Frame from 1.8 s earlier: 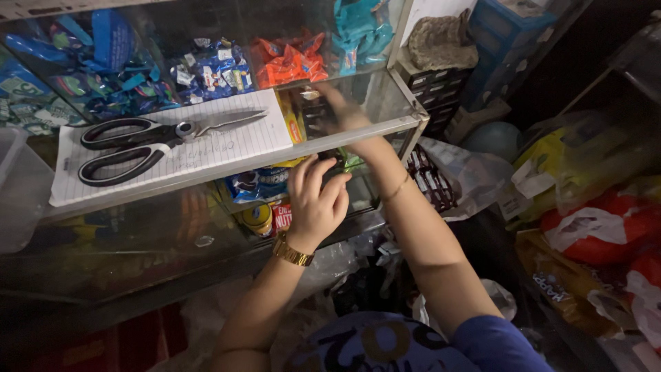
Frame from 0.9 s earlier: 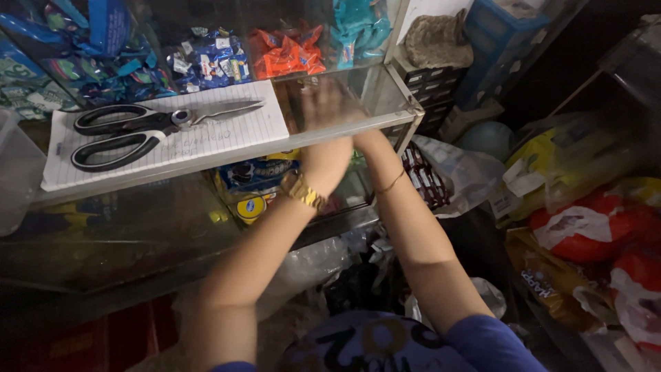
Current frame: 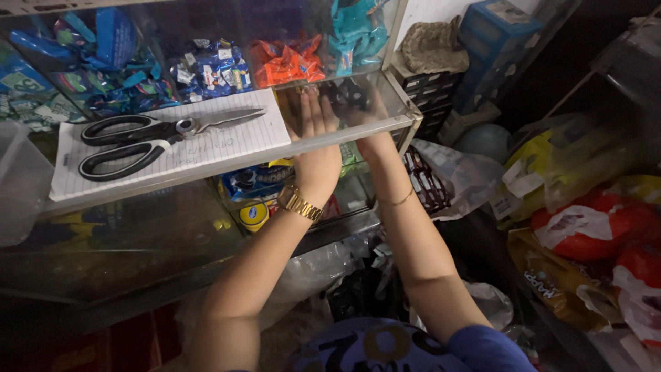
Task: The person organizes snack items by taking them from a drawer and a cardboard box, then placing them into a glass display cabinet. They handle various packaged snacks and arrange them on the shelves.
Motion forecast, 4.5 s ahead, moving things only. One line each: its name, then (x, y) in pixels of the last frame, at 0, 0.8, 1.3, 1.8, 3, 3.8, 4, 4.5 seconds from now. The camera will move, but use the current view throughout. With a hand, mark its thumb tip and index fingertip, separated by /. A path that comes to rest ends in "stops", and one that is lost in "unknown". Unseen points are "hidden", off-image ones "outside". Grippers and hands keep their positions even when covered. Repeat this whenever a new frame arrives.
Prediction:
dark brown and gold snack packet: hidden hidden (360, 87) (338, 161) (329, 159) stops
bunch of brown and yellow snack bars: hidden hidden hidden hidden (430, 191) (443, 181) (441, 192) (384, 163)
left hand: (332, 128)/(322, 99) (334, 134)/(325, 104) (329, 129)/(316, 99) (327, 178)/(324, 153) (413, 213)/(416, 196) (430, 210)/(424, 192) (422, 220)/(415, 201) (369, 203)/(361, 177)
right hand: (340, 107)/(351, 77) (332, 86)/(318, 81) (342, 82)/(340, 77) (334, 173)/(330, 148) (434, 211)/(443, 186) (447, 216)/(445, 203) (449, 221)/(453, 214) (391, 202)/(392, 182)

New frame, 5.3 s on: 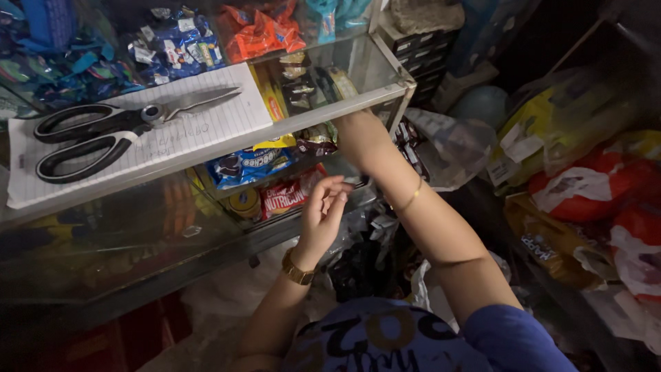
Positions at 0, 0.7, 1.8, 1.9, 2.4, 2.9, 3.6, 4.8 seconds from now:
bunch of brown and yellow snack bars: (336, 88) (345, 66) stops
bunch of brown and yellow snack bars: hidden (405, 172) (381, 168) (376, 164) (350, 82) (349, 77) (350, 84) (350, 84)
bunch of brown and yellow snack bars: hidden hidden hidden hidden hidden hidden (408, 143) (395, 165)
left hand: (344, 196)/(342, 180) (389, 205)/(391, 191) (368, 192)/(366, 167) (359, 191)/(354, 164) (351, 191)/(355, 174) (342, 194)/(342, 183) (405, 202)/(403, 180) (392, 198)/(377, 165)
right hand: (345, 133)/(338, 123) (423, 161)/(418, 152) (396, 210)/(392, 189) (391, 203)/(384, 186) (344, 108)/(334, 86) (337, 94)/(338, 58) (418, 172)/(421, 160) (410, 201)/(419, 186)

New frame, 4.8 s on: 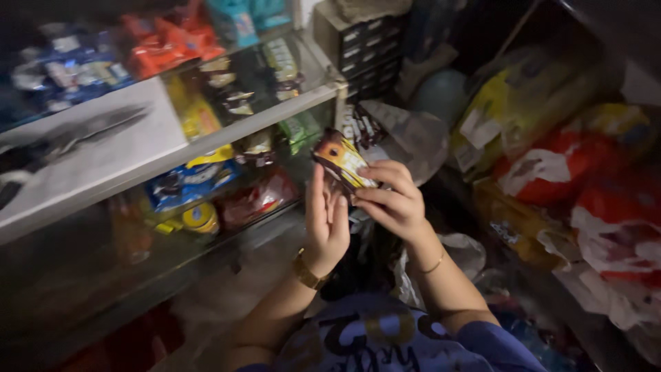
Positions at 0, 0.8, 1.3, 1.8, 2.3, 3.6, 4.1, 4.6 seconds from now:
bunch of brown and yellow snack bars: (343, 163) (293, 87) (290, 96) (290, 96) (290, 96) hidden hidden hidden
bunch of brown and yellow snack bars: hidden hidden (364, 131) (375, 130) (380, 140) (294, 81) (291, 88) (284, 92)
translucent white plastic bag: (407, 139) (407, 139) (407, 139) (416, 131) (407, 145) (382, 159) stops
left hand: (341, 199)/(321, 167) (268, 210)/(264, 194) (344, 192)/(348, 181) (378, 190)/(376, 173) (382, 182)/(365, 149) (303, 146)/(288, 107) (305, 124)/(286, 87) (268, 178)/(252, 144)
right hand: (356, 203)/(361, 188) (274, 94)/(273, 43) (374, 161)/(376, 154) (390, 139)/(393, 127) (395, 157)/(400, 152) (287, 92)/(290, 89) (284, 112)/(286, 76) (284, 107)/(284, 65)

